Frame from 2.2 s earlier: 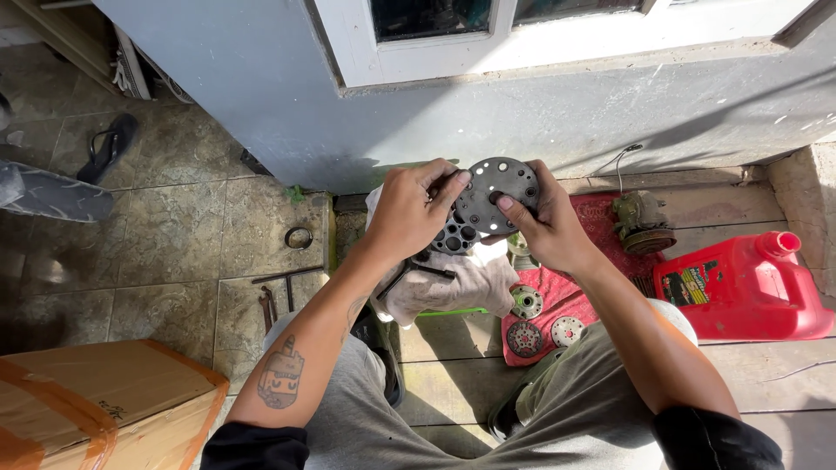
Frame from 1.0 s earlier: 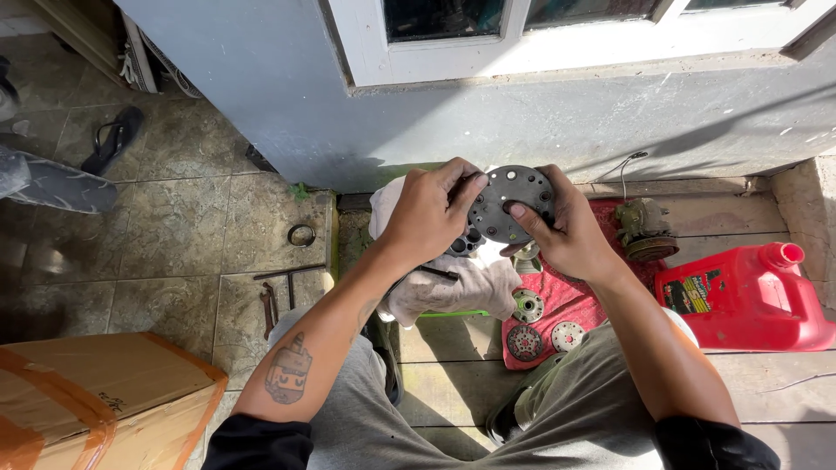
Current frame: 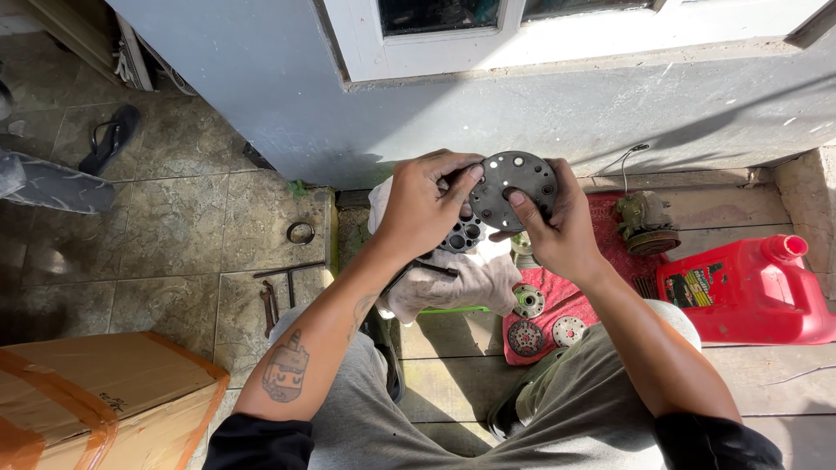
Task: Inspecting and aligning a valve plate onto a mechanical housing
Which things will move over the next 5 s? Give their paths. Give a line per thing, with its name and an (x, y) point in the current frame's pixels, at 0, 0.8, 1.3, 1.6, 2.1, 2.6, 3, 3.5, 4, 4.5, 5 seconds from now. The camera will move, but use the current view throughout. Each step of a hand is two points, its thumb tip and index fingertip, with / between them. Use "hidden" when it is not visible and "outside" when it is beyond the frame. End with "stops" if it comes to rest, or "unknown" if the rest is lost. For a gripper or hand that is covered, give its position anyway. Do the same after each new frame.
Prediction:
round perforated metal valve plate with gasket: (513, 191) (506, 202) (516, 195) (509, 202) (516, 173) (502, 188) (523, 174) (541, 167) (490, 190) stops
left hand: (478, 171)/(487, 166) (480, 168)/(479, 182) (482, 172)/(489, 180) (479, 174)/(480, 185) (479, 157)/(484, 164) (483, 170)/(491, 167) (490, 192)/(507, 182) (446, 161)/(452, 149) (453, 145)/(457, 148) (450, 155)/(450, 156) (450, 162)/(451, 162)
right hand: (498, 196)/(510, 175) (491, 209)/(502, 185) (515, 192)/(520, 168) (499, 210)/(506, 187) (524, 178)/(528, 171) (517, 182)/(523, 163) (529, 182)/(547, 183) (553, 181)/(565, 195) (526, 197)/(539, 187) (518, 193)/(515, 183) (535, 186)/(532, 167)

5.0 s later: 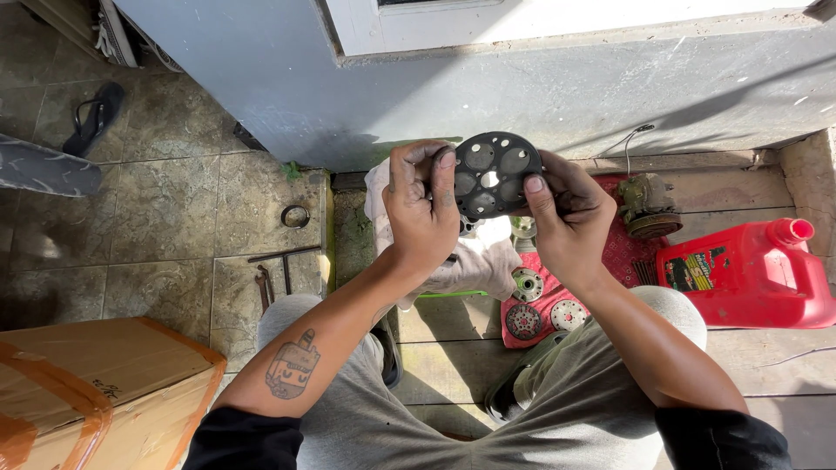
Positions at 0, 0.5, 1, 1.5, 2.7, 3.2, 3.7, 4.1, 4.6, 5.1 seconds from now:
round perforated metal valve plate with gasket: (491, 176) (505, 193) (521, 209) (516, 209) (490, 190) (479, 190) (480, 195) (487, 201) (484, 188) (486, 183)
left hand: (443, 149)/(445, 149) (480, 213)/(473, 209) (480, 242)/(481, 229) (470, 233)/(471, 221) (441, 151)/(441, 153) (436, 137)/(440, 143) (449, 148)/(447, 157) (463, 164)/(459, 171) (441, 136)/(444, 145) (445, 138)/(445, 144)
right hand: (534, 173)/(532, 153) (536, 183)/(557, 173) (553, 201)/(585, 210) (547, 205)/(574, 213) (547, 195)/(550, 174) (539, 204)/(518, 172) (530, 209)/(513, 185) (538, 204)/(521, 191) (535, 196)/(517, 187) (485, 235)/(526, 169)

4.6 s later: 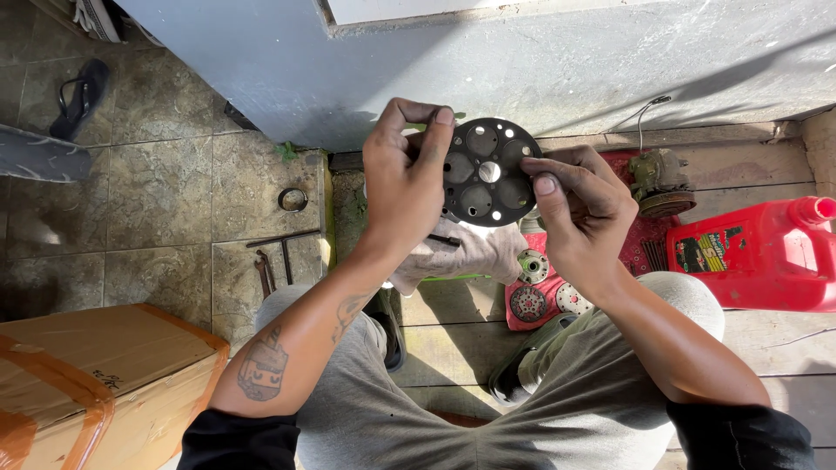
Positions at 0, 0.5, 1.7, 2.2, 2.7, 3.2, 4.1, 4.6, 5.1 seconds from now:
round perforated metal valve plate with gasket: (489, 171) (490, 166) (500, 182) (504, 188) (506, 191) (524, 187) (522, 196) (512, 213) (518, 230)
left hand: (441, 114)/(444, 123) (445, 116)/(445, 123) (471, 137)/(465, 135) (486, 153)/(478, 146) (491, 159)/(483, 154) (448, 140)/(463, 158) (526, 257)/(529, 199) (523, 272)/(514, 208) (519, 308)/(543, 191)
right hand: (543, 179)/(524, 169) (489, 221)/(534, 149) (472, 227)/(558, 124) (471, 233)/(528, 134) (474, 231)/(533, 138) (488, 232)/(571, 131) (499, 257)/(556, 148) (492, 278)/(550, 169) (503, 276)/(560, 217)

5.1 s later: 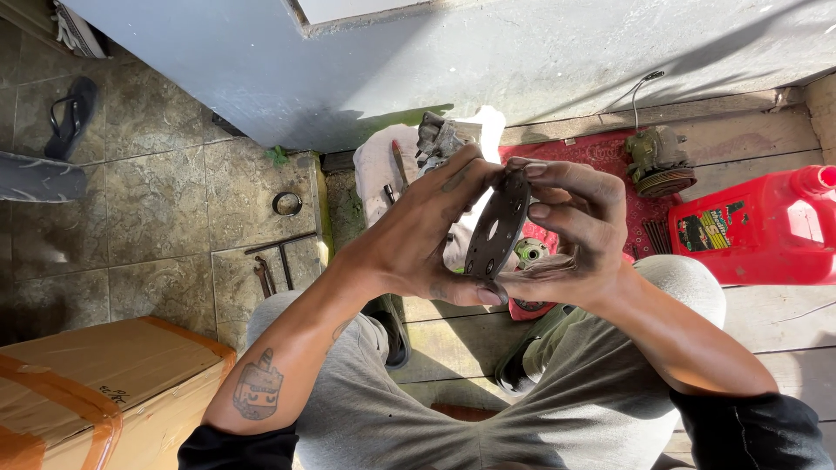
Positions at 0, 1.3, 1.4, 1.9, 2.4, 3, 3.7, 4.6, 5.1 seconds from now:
round perforated metal valve plate with gasket: (496, 226) (496, 231) (496, 231) (495, 234) (496, 208) (497, 199) (494, 202) (459, 167) (473, 149)
left hand: (499, 306)/(519, 185) (493, 308)/(519, 172) (493, 310)/(519, 174) (492, 315)/(524, 176) (469, 203)/(499, 234) (457, 165)/(473, 132) (475, 162)/(528, 176) (459, 144)/(470, 208) (466, 162)/(467, 166)
right hand: (487, 273)/(538, 210) (487, 271)/(586, 236) (487, 271)/(584, 233) (484, 276)/(585, 238) (479, 274)/(580, 186) (483, 260)/(536, 144) (500, 270)/(499, 162) (492, 222)/(478, 174) (517, 205)/(511, 165)

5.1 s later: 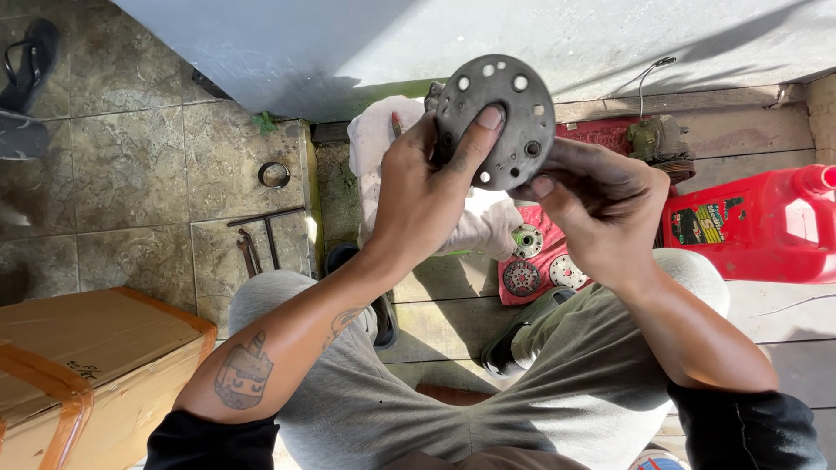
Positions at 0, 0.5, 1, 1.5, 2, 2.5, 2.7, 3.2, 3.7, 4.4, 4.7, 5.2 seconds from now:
round perforated metal valve plate with gasket: (495, 123) (500, 129) (500, 126) (499, 128) (493, 126) (491, 124) (491, 124) (499, 130) (513, 164) (521, 189) (510, 177) (499, 177)
left hand: (492, 135)/(486, 141) (500, 141)/(484, 128) (498, 136)/(487, 132) (499, 134)/(493, 134) (492, 129)/(490, 129) (491, 126)/(488, 132) (491, 126)/(488, 134) (482, 123)/(494, 150) (470, 125)/(448, 205) (522, 179)/(503, 173) (506, 149)/(497, 170) (510, 172)/(496, 179)
right hand: (537, 187)/(534, 143) (551, 202)/(552, 158) (549, 198)/(547, 156) (547, 196)/(547, 157) (542, 188)/(538, 162) (540, 183)/(535, 155) (539, 182)/(534, 153) (530, 179)/(533, 148) (531, 170)/(561, 144) (575, 167)/(574, 162) (531, 178)/(548, 125) (513, 183)/(548, 148)

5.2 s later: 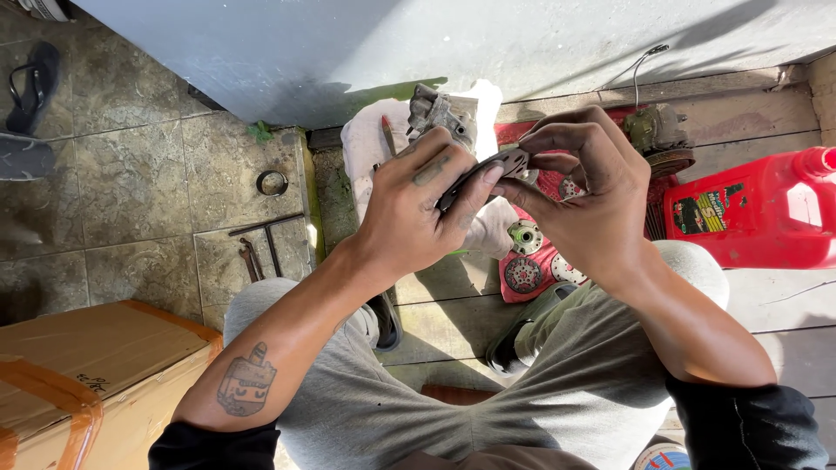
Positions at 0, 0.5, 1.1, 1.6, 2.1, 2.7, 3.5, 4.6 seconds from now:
round perforated metal valve plate with gasket: (481, 178) (469, 188) (487, 202) (486, 204) (485, 202) (487, 201) (496, 197) (478, 201)
left hand: (490, 172)/(477, 180) (401, 127)/(454, 143) (507, 248)/(515, 178) (501, 259)/(518, 175) (510, 257)/(513, 169) (509, 241)/(517, 183) (474, 204)/(524, 195) (452, 169)/(513, 194)
right hand: (497, 183)/(528, 147) (501, 185)/(524, 157) (510, 217)/(542, 194) (502, 221)/(534, 209) (503, 219)/(536, 208) (514, 206)/(539, 206) (491, 215)/(519, 205) (511, 201)/(512, 198)

